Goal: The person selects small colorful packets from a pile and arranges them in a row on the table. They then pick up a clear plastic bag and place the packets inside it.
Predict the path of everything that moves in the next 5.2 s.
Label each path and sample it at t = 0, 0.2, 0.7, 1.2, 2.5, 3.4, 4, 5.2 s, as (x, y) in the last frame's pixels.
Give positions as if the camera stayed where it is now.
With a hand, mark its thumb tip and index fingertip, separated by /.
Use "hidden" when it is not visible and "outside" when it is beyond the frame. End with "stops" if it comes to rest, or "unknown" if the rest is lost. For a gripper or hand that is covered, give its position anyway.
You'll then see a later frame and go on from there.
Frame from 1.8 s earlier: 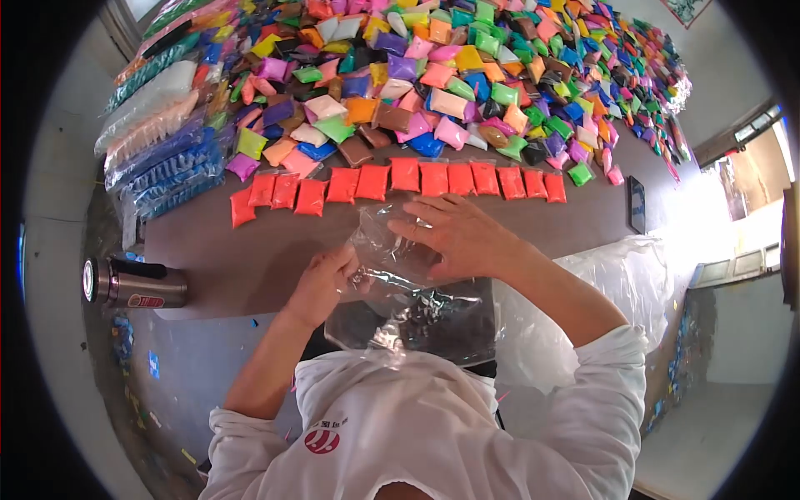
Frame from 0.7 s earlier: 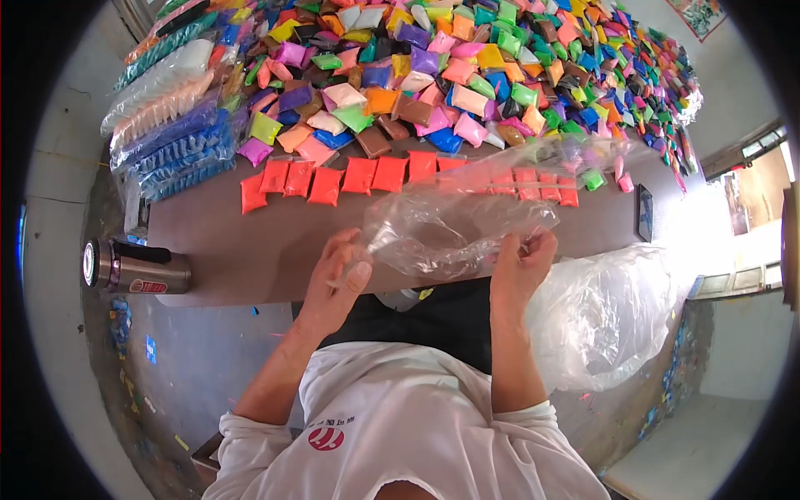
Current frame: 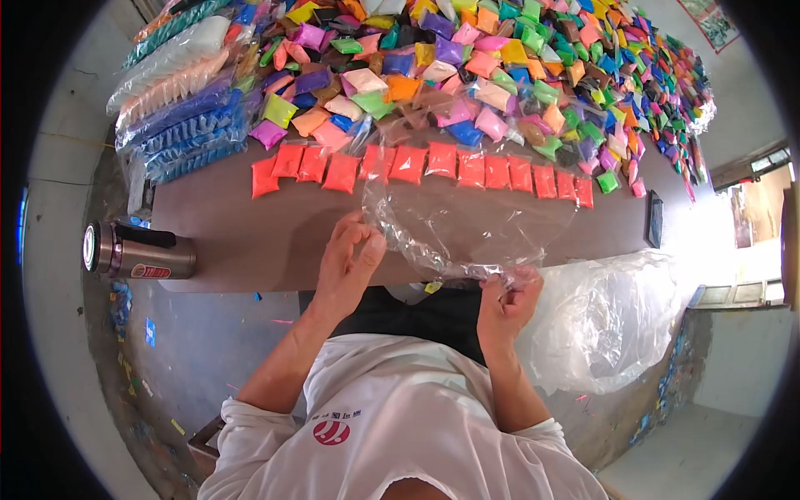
clear plastic bag: (465, 206) (466, 210) (466, 216) (473, 208) (467, 222) (466, 252) (478, 257) (482, 237)
left hand: (378, 242)/(377, 242) (381, 237)/(377, 238) (384, 213)/(383, 226) (401, 213)/(402, 222) (351, 195)/(359, 220) (393, 233)/(377, 244) (393, 233)/(377, 246) (374, 233)/(362, 246)
right hand: (493, 276)/(512, 270) (492, 283)/(513, 272) (520, 274)/(519, 265) (436, 266)/(435, 224) (498, 290)/(504, 274) (410, 322)/(416, 303) (495, 322)/(498, 332) (549, 269)/(546, 262)

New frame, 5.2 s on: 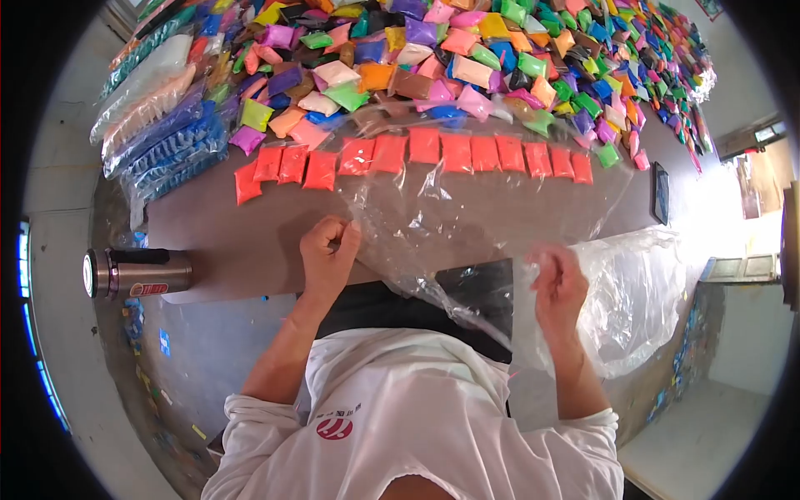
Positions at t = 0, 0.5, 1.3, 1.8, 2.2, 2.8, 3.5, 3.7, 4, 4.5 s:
clear plastic bag: (469, 225) (426, 185) (434, 203) (451, 195) (452, 209) (455, 203) (476, 199) (461, 220) (471, 238) (490, 249)
left hand: (356, 229)/(346, 244) (319, 225)/(323, 229) (350, 220)/(336, 210) (376, 222)/(362, 211) (378, 249)/(362, 234) (369, 247)/(355, 246) (373, 246)/(366, 233) (367, 250)/(363, 238) (365, 250)/(363, 237) (379, 244)/(378, 235)
right hand: (544, 256)/(541, 248) (526, 179)/(524, 172) (531, 186)/(532, 175) (505, 231)/(501, 220) (405, 239)/(390, 217) (363, 239)/(375, 190) (409, 228)/(405, 219) (472, 227)/(474, 220) (620, 241)/(596, 246) (584, 166)/(594, 167)

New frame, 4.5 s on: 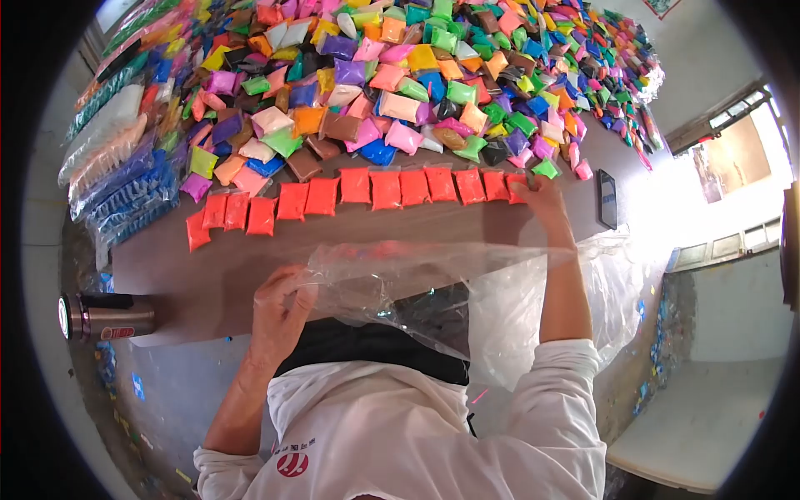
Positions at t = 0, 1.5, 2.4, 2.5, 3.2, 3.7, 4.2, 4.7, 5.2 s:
clear plastic bag: (419, 281) (394, 248) (389, 237) (387, 233) (402, 266) (384, 267) (376, 278) (389, 282) (387, 270)
pair of red packets: (508, 186) (550, 232) (364, 243) (365, 238) (353, 295) (327, 290) (313, 293) (330, 285) (327, 281)
left hand: (312, 285)/(313, 277) (315, 297)/(314, 294) (329, 297)/(329, 296) (330, 297)/(328, 296) (329, 297)/(330, 290) (313, 295)/(321, 295) (297, 302)/(303, 296) (297, 299)/(301, 296) (293, 297)/(298, 301)
right hand: (521, 185)/(532, 185) (554, 226)/(569, 195) (347, 251)/(369, 220) (348, 239)/(373, 206) (354, 290)/(342, 258) (333, 293)/(325, 285) (317, 307)/(314, 295) (500, 288)/(490, 295) (467, 186)/(480, 168)

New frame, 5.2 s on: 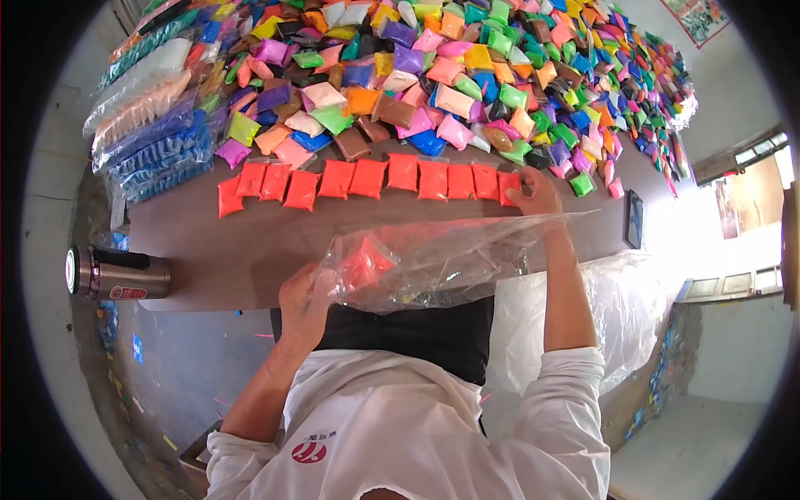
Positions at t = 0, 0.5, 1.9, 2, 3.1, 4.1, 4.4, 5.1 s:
clear plastic bag: (431, 260) (425, 249) (421, 244) (418, 252) (420, 237) (413, 224) (410, 213) (406, 216)
pair of red packets: (365, 264) (360, 263) (360, 267) (357, 271) (353, 263) (336, 263) (333, 262) (336, 269)
pair of red packets: (498, 185) (491, 178) (404, 244) (397, 256) (378, 257) (361, 254) (360, 255) (363, 261)
left hand: (331, 276)/(334, 281) (329, 276)/(334, 285) (339, 273)/(345, 279) (338, 268)/(344, 278) (338, 256)/(347, 266) (282, 249)/(288, 257) (302, 254)/(294, 253) (318, 275)/(310, 261)
right hand: (510, 188)/(523, 172) (496, 183)/(499, 170) (402, 249)/(426, 230) (395, 268)/(412, 246) (376, 247)/(380, 244) (357, 253)/(369, 245) (356, 253)/(380, 250) (356, 296)/(354, 239)

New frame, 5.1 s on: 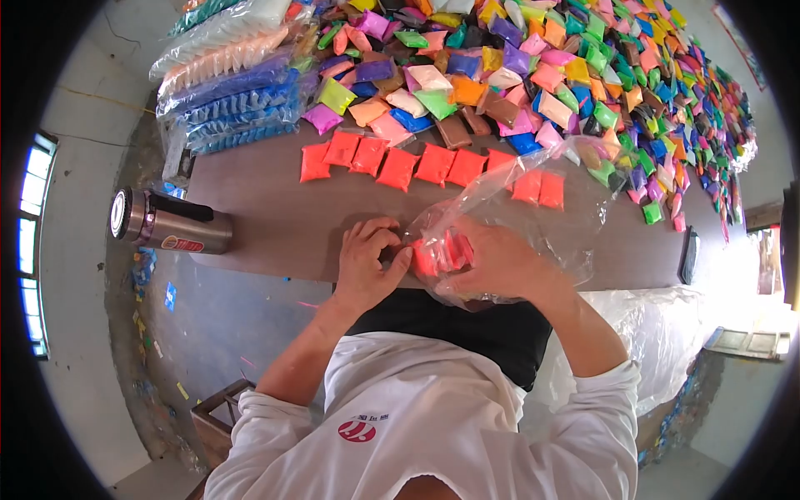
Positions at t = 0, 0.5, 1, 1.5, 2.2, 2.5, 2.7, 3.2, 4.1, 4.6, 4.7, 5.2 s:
pair of red packets: (429, 255) (420, 239) (416, 240) (416, 242) (417, 239) stops
pair of red packets: (458, 251) (444, 247) (445, 248) (438, 255) (442, 249) (447, 247) (446, 246) (445, 247) (466, 245) stops
pair of red packets: (539, 187) (539, 187) (539, 187) (539, 187) (539, 187) (539, 187) (539, 187) (539, 187) (529, 184) (654, 183) (642, 192) (523, 221)
right hand: (446, 286)/(450, 228) (429, 257)/(436, 226) (436, 269)/(439, 231) (434, 273)/(433, 233) (433, 269)/(437, 226) (448, 273)/(457, 228) (454, 268)/(468, 239) (614, 174)/(614, 167) (527, 192)/(531, 162) (647, 177)/(657, 181) (634, 193)/(650, 189) (518, 225)/(540, 208)

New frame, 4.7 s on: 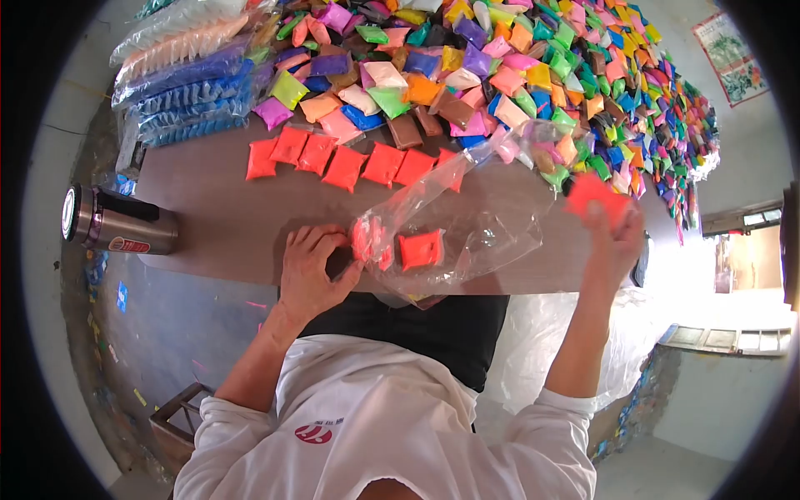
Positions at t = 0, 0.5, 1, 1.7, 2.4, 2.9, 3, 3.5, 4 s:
clear plastic bag: (456, 227) (445, 212) (452, 218) stops
pair of red packets: (414, 250) (413, 249) (400, 250) (395, 250) stops
pair of red packets: (598, 200) (473, 225) (437, 240) (420, 248) stops
right hand: (589, 200)/(606, 197) (466, 229)/(491, 212) (430, 242)/(452, 214) (420, 273)/(430, 228) (418, 275)/(423, 245) (416, 275)/(427, 247) (425, 269)/(438, 244) (545, 156)/(536, 148) (453, 180)/(449, 156)

